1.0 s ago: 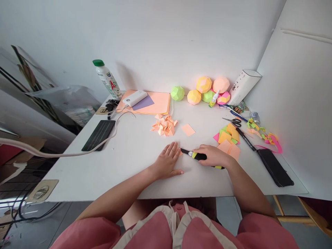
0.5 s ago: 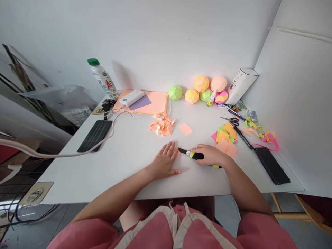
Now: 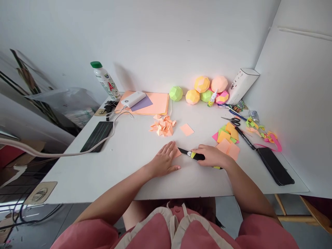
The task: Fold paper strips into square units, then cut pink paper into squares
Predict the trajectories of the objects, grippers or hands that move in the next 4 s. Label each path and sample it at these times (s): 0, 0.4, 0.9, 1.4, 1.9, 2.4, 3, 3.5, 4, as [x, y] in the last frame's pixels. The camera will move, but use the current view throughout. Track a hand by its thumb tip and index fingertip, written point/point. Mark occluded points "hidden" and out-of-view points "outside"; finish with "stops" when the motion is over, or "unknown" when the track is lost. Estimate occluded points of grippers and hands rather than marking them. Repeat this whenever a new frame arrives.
black and yellow utility knife: [199, 156] [199, 156] [198, 156] [195, 155] stops
right hand: [201, 161]/[190, 152] [200, 161]/[189, 152] [200, 160]/[189, 151] [196, 158]/[188, 148] stops

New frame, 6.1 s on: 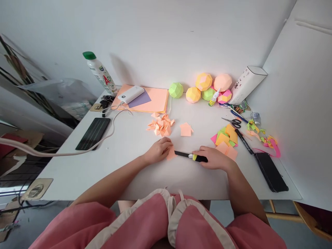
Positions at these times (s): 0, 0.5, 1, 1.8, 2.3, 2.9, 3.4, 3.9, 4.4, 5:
left hand: [168, 149]/[174, 147] [168, 152]/[167, 153] [170, 152]/[171, 153] [166, 151]/[172, 148] [166, 151]/[173, 149] [166, 151]/[173, 148] [166, 150]/[172, 148] [170, 151]/[174, 147] [175, 164]/[178, 148] unknown

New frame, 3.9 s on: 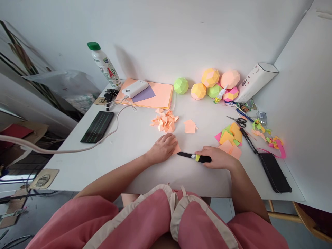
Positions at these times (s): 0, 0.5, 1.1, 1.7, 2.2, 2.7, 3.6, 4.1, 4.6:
black and yellow utility knife: [203, 158] [203, 159] [204, 158] [204, 157] [202, 157] [200, 156] [199, 155] [199, 152] [205, 155]
left hand: [174, 147]/[178, 144] [178, 161]/[182, 145] unknown
right hand: [206, 163]/[194, 154] [205, 163]/[194, 154] [206, 162]/[195, 153] [205, 162]/[195, 152] [204, 160]/[194, 151] [201, 159]/[193, 149] [200, 158]/[193, 147] [201, 154]/[195, 144] [207, 158]/[196, 150]

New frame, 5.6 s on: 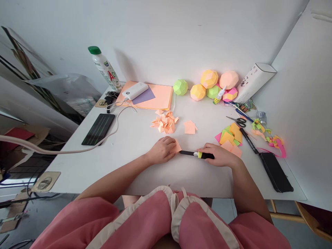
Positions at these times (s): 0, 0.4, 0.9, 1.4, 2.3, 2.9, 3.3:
black and yellow utility knife: [205, 156] [206, 156] [203, 154] [202, 153] [198, 153] [196, 151] [199, 149]
right hand: [207, 159]/[195, 151] [208, 161]/[196, 153] [203, 157]/[194, 148] [203, 156]/[194, 149] [199, 154]/[192, 146] [197, 153]/[191, 145] [200, 151]/[194, 143]

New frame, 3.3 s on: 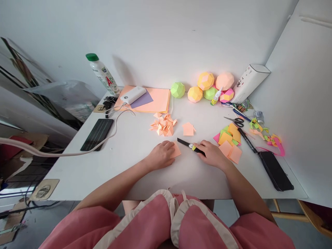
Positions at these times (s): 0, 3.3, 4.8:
black and yellow utility knife: [198, 150] [213, 157] [203, 160]
small pink paper square: [175, 150] [187, 130] [187, 130]
folded pink paper piece: [226, 149] [226, 149] [172, 147]
folded pink paper piece: hidden [206, 153] [212, 146]
right hand: [199, 153]/[194, 144] [208, 149]/[201, 143] [205, 163]/[194, 156]

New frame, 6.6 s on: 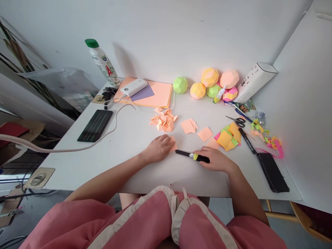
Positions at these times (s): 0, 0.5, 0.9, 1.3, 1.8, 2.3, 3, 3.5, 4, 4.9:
black and yellow utility knife: [201, 158] [200, 160] [196, 162] [198, 161] [197, 160] [195, 157] [192, 155] [192, 152] [191, 151] [192, 156]
left hand: [169, 148]/[174, 145] [172, 151]/[176, 148] [174, 169]/[178, 145] unknown
right hand: [202, 161]/[192, 153] [200, 163]/[191, 155] [196, 165]/[188, 155] [198, 164]/[191, 154] [196, 162]/[191, 152] [196, 159]/[190, 150] [193, 156]/[188, 147] [192, 154]/[188, 145] [191, 153]/[188, 143] [192, 158]/[186, 149]

